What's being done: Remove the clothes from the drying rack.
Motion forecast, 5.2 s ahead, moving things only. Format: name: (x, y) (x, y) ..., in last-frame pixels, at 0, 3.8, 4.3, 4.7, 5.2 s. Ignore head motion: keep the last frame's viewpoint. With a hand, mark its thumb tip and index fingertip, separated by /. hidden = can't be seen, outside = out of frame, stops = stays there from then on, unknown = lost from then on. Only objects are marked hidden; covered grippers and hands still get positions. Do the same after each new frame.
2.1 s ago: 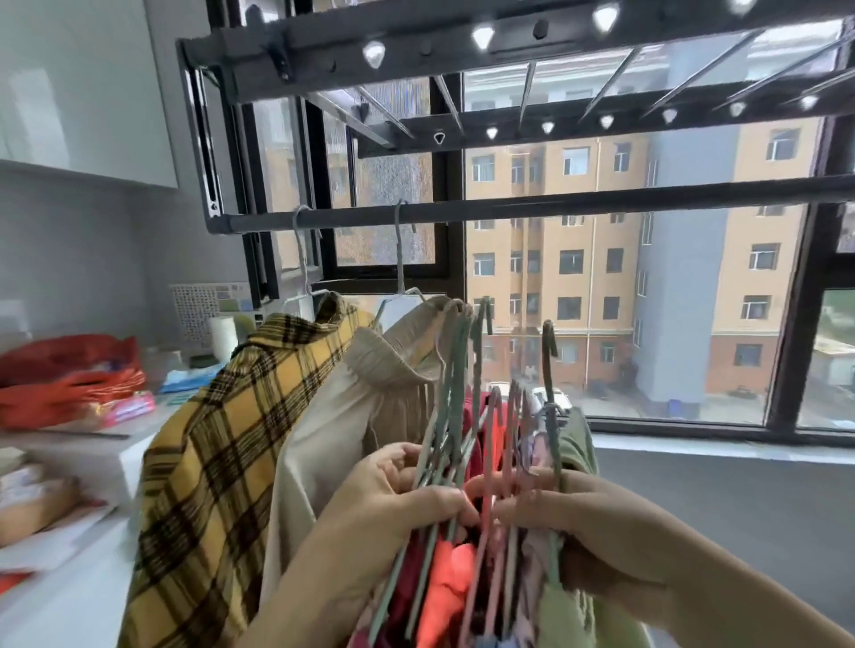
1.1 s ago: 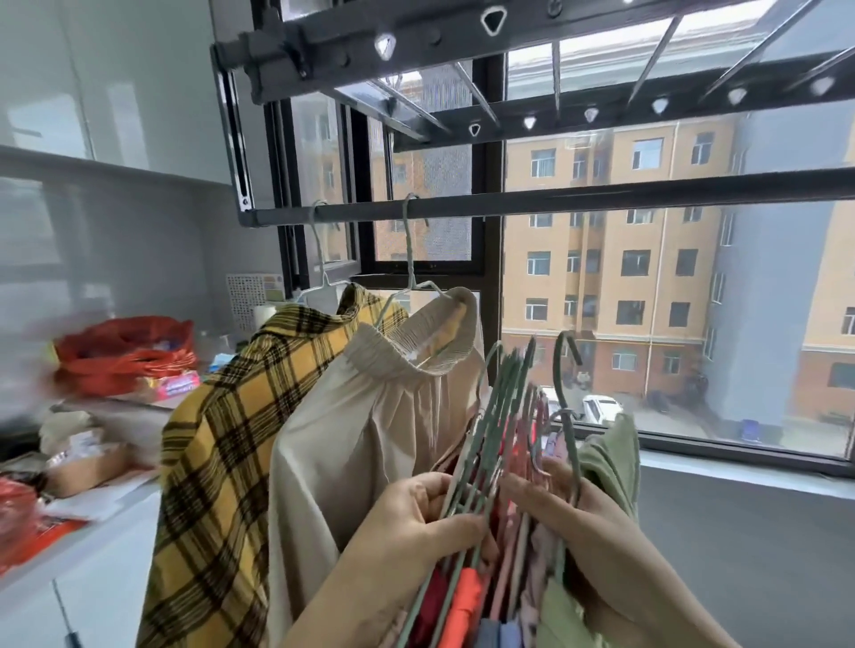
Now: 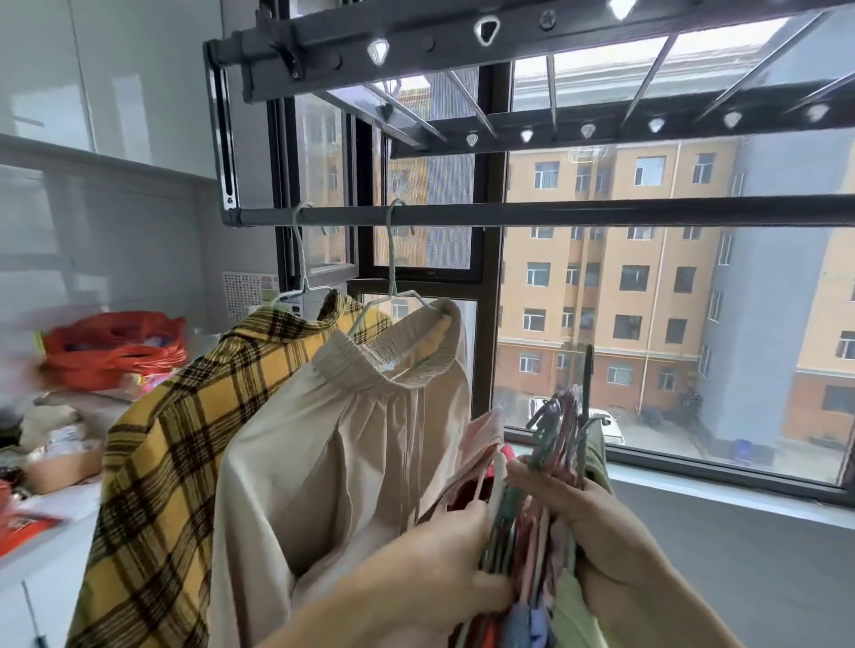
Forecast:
bunch of clothes on hangers: (532, 575) (431, 449) (550, 607) outside hidden
yellow plaid shirt: (167, 481) (358, 378) (441, 495) outside hidden
beige drawstring pants: (341, 461) (336, 456) outside outside hidden
pink printed T-shirt: (468, 461) (390, 419) hidden hidden hidden
pale green wire hanger: (305, 287) (351, 366) hidden hidden hidden
pale green wire hanger: (393, 294) (334, 387) (485, 513) outside hidden
left hand: (515, 566)/(511, 522) (339, 416)/(325, 418) (526, 528)/(488, 520) outside unknown
right hand: (492, 479)/(490, 479) (376, 423)/(405, 387) (505, 514)/(509, 520) outside unknown

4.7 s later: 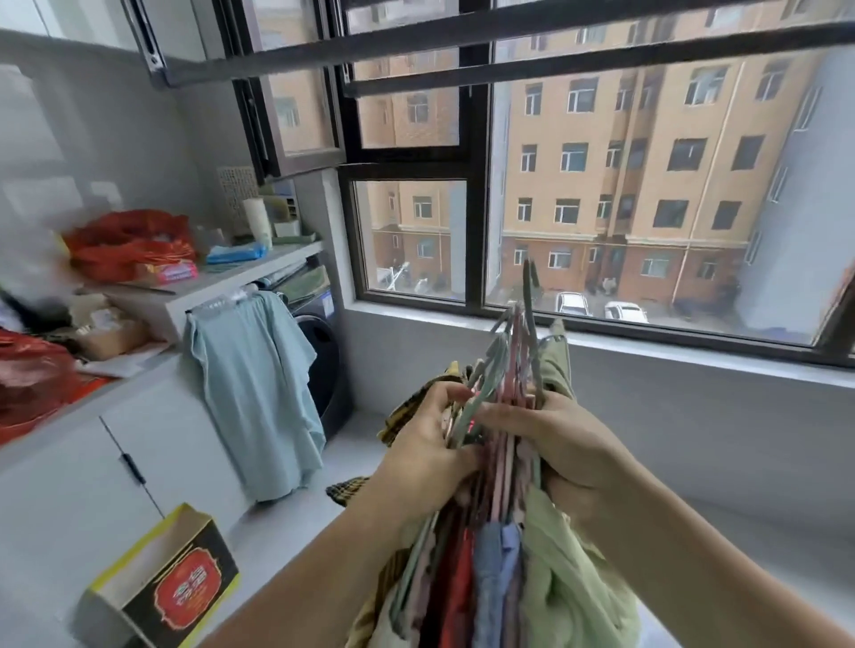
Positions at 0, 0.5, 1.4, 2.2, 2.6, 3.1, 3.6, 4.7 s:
bunch of clothes on hangers: (508, 561) outside hidden hidden hidden hidden hidden hidden
pale green wire hanger: (458, 434) outside hidden hidden hidden hidden hidden hidden
left hand: (486, 448)/(489, 398) outside unknown

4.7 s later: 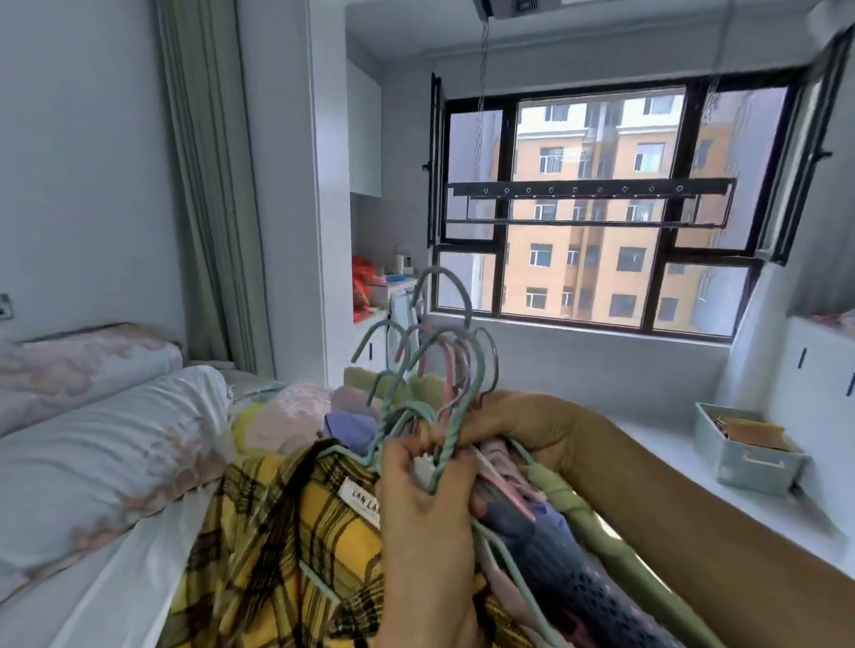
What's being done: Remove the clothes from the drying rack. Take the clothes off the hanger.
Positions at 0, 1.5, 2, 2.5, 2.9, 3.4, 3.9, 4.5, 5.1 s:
bunch of clothes on hangers: (534, 534) (462, 598) (469, 605) stops
yellow plaid shirt: (294, 561) (401, 612) (395, 619) (381, 618) (359, 607) (356, 628) (335, 627) (249, 517) (185, 480)
pale green wire hanger: (367, 454) (425, 583) (423, 579) (421, 569) (404, 557) (416, 569) (389, 578) (294, 462) (230, 445)
pale green wire hanger: (441, 481) hidden hidden hidden hidden hidden (428, 594) stops
left hand: (461, 442)/(447, 441) (449, 575)/(444, 567) (378, 608)/(380, 596) (361, 564)/(365, 558) (359, 556)/(375, 537) (374, 557)/(369, 559) (344, 560)/(344, 562) (242, 439)/(247, 447) (192, 434)/(198, 436)
right hand: (433, 452)/(416, 460) (469, 565)/(488, 567) (471, 607)/(483, 603) (470, 637)/(470, 607) (437, 599)/(441, 596) (455, 617)/(455, 619) (416, 613)/(414, 615) (342, 512)/(355, 509) (262, 463)/(258, 489)

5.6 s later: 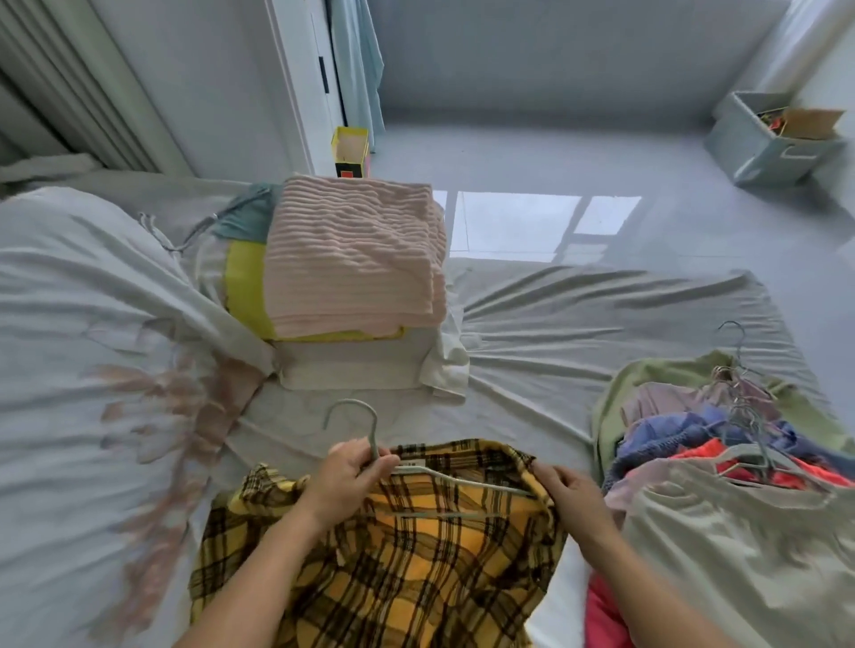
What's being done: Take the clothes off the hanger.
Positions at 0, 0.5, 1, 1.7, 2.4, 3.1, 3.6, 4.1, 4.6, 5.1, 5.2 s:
yellow plaid shirt: (387, 561) (370, 575) (367, 559) (337, 587) stops
beige drawstring pants: (748, 561) (748, 561) (748, 561) (748, 561) (748, 561) (690, 621) outside outside (503, 602) (523, 616) (532, 619)
pale green wire hanger: (377, 468) (348, 482) (488, 406) (384, 367) (385, 359) stops
pale green wire hanger: (764, 484) (764, 484) (764, 484) (764, 484) (764, 484) (775, 511) outside (780, 632) (553, 562) (552, 548) (569, 556)
left hand: (403, 460)/(392, 472) (344, 461)/(340, 479) (327, 521)/(323, 504) (393, 351)/(400, 353) (496, 502)/(497, 513) (673, 603)/(677, 611) (708, 490)/(647, 479) (555, 547)/(543, 566) (242, 510)/(248, 545) (324, 560)/(328, 597) (335, 580)/(343, 609)
right hand: (531, 465)/(531, 493) (455, 514)/(450, 529) (581, 457)/(593, 477) (538, 448)/(546, 426) (750, 523)/(755, 500) (832, 519)/(838, 543) outside outside (619, 604)/outside (526, 555)/(536, 577) (552, 556)/(559, 580)

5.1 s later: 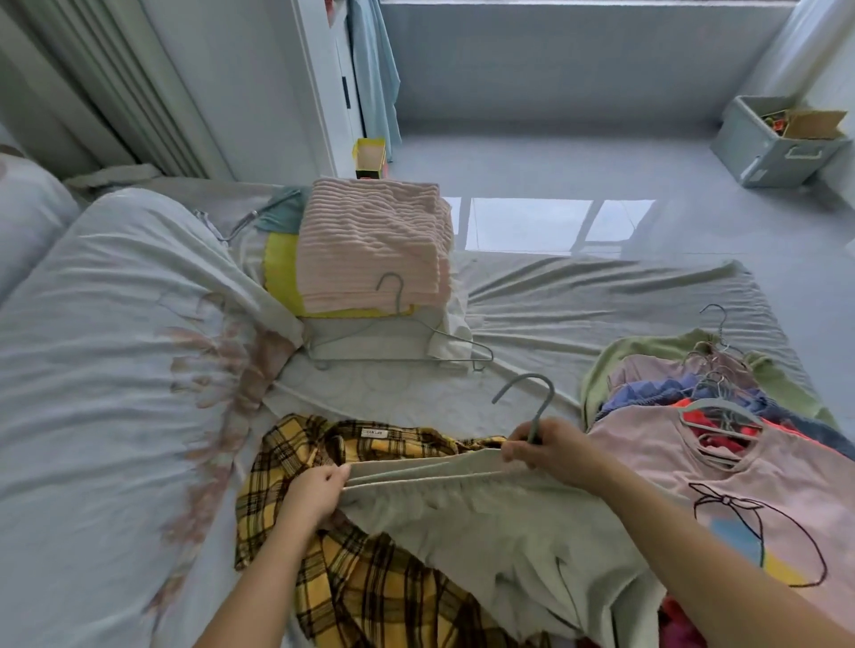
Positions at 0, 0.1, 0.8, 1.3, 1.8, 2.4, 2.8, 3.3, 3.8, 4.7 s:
beige drawstring pants: (514, 548) (522, 551) (492, 538) stops
pink printed T-shirt: (741, 514) (741, 514) (741, 514) (741, 514) (741, 514) (741, 514) (741, 514) (674, 549) (665, 545) (490, 554)
pale green wire hanger: (521, 448) (535, 454) (412, 436) (381, 401) (395, 337) stops
white hanger with black grips: (719, 417) (719, 417) (719, 417) (719, 417) (719, 417) (719, 417) (719, 417) (715, 425) (671, 419) (450, 433)
left hand: (347, 461)/(350, 488) (355, 480)/(361, 502) (396, 414)/(393, 420) (353, 379)/(353, 383) (372, 325)/(363, 323) (467, 437)/(453, 426) (542, 495)/(541, 491) (639, 497)/(646, 495) (644, 424)/(603, 413) (344, 481)/(356, 479)
right hand: (499, 448)/(505, 461) (519, 449)/(523, 463) (481, 449)/(475, 440) (494, 426)/(487, 416) (533, 461)/(539, 439) (650, 443)/(656, 425) (777, 430)/(785, 418) (797, 451)/(804, 444) (777, 426)/(798, 435) (520, 422)/(521, 439)

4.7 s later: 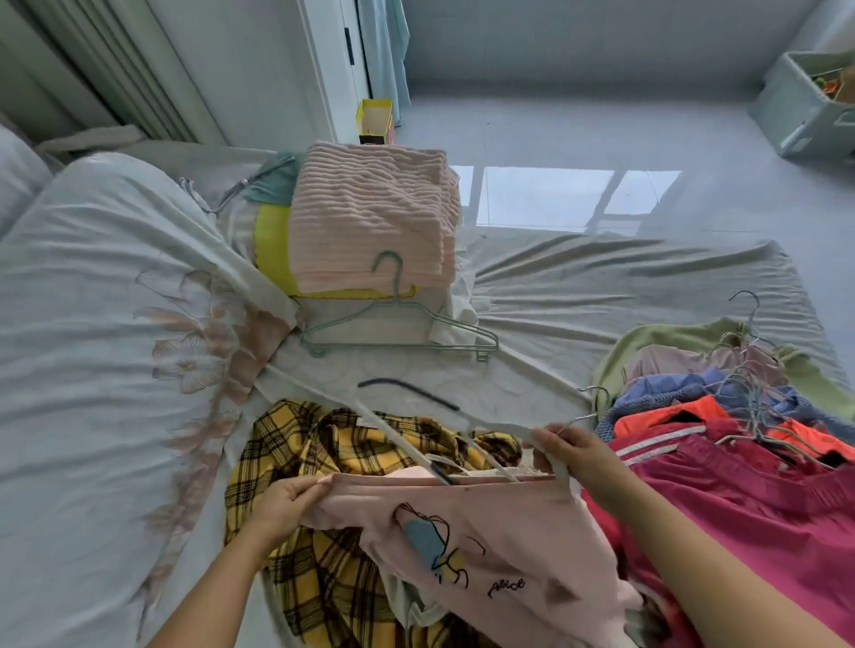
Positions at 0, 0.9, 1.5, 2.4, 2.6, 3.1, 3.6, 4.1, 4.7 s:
pink printed T-shirt: (488, 554) (449, 542) stops
magenta pants: (755, 541) (755, 541) (755, 541) (755, 541) (786, 575) (764, 588) (626, 545) (623, 562) (659, 558)
white hanger with black grips: (448, 434) (378, 413) (402, 352) stops
pale green wire hanger: (759, 441) (759, 441) (759, 441) (754, 441) (774, 451) (746, 468) (600, 408) (559, 447) (637, 441)
left hand: (330, 484)/(343, 481) (385, 373)/(394, 381) (378, 301)/(380, 320) (541, 491)/(553, 500) (598, 501)/(610, 509) (642, 476)/(656, 486) (309, 538)/(327, 545) (437, 437)/(415, 431) (458, 479)/(462, 474)
right hand: (524, 430)/(526, 448) (439, 460)/(439, 412) (531, 459)/(531, 445) (772, 459)/(775, 441) (766, 458)/(773, 454) (716, 461)/(718, 478) (614, 400)/(606, 417) (559, 442)/(561, 462) (652, 431)/(651, 453)

